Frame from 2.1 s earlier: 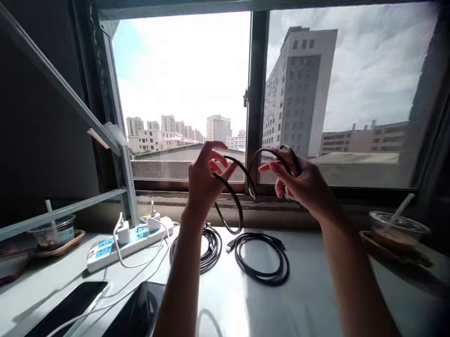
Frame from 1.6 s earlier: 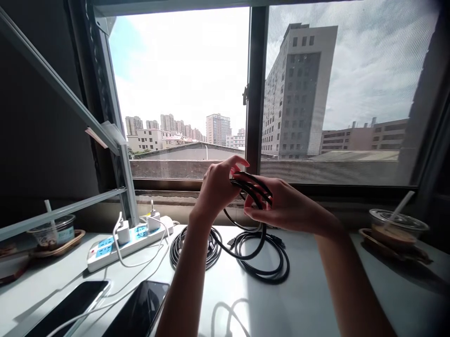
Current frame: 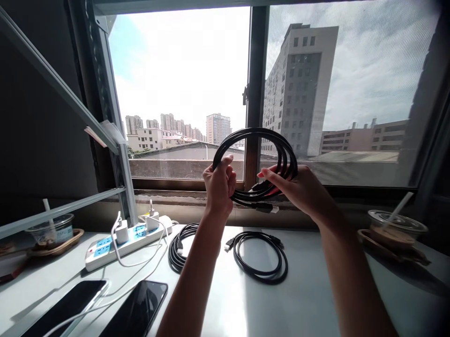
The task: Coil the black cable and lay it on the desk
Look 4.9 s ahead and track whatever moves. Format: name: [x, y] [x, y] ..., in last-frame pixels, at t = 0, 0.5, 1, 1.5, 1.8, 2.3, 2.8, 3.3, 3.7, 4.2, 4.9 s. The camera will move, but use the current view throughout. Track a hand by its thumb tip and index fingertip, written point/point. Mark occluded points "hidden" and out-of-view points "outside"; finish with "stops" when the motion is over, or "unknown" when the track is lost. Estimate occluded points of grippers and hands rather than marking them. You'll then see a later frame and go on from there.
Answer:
black cable: [255, 167] [251, 171] [244, 187] [245, 189] [245, 188] [239, 176] [258, 205] [262, 201] [265, 191] [250, 173] [246, 182]
left hand: [235, 157]/[222, 180] [232, 156]/[220, 177] [230, 153]/[222, 172] [240, 154]/[222, 180] [241, 154]/[222, 182] [226, 147]/[214, 173] [259, 167]/[246, 189] [253, 164]/[255, 176] [253, 177]/[250, 186] [235, 158]/[235, 169] [241, 161]/[227, 179]
right hand: [261, 173]/[260, 178] [261, 167]/[251, 169] [250, 175]/[244, 173] [258, 160]/[255, 164] [257, 161]/[253, 167] [257, 186]/[260, 155] [254, 175]/[246, 162] [259, 172]/[251, 163] [271, 167]/[265, 159] [258, 176]/[264, 163] [263, 168]/[257, 164]

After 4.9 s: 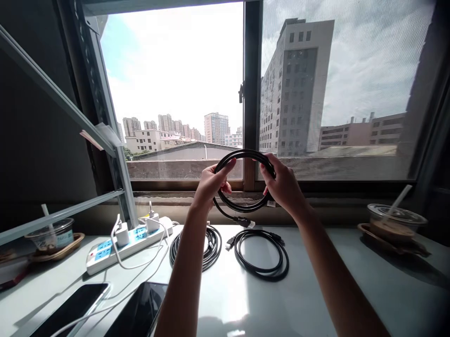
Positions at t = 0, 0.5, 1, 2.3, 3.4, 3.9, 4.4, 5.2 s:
black cable: [244, 181] [241, 186] [240, 179] [250, 198] [264, 250] stops
left hand: [238, 160]/[224, 178] [224, 152]/[214, 180] [223, 149]/[212, 176] [251, 161]/[229, 182] [257, 236]/[251, 236] unknown
right hand: [261, 166]/[255, 162] [252, 169]/[247, 161] [256, 168]/[252, 150] [249, 172]/[242, 159] [260, 227]/[262, 227] [259, 227]/[261, 226] [259, 222]/[262, 222] unknown

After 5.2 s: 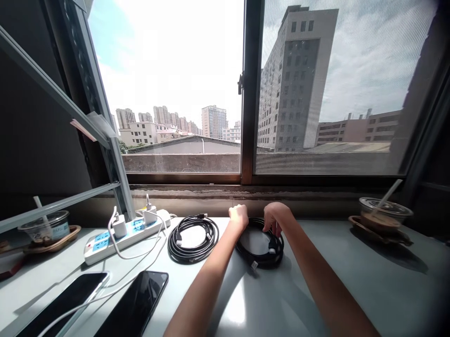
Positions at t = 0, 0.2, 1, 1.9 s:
left hand: [251, 219]/[246, 216] [259, 220]/[256, 216] [260, 222]/[263, 220] [260, 220]/[255, 217]

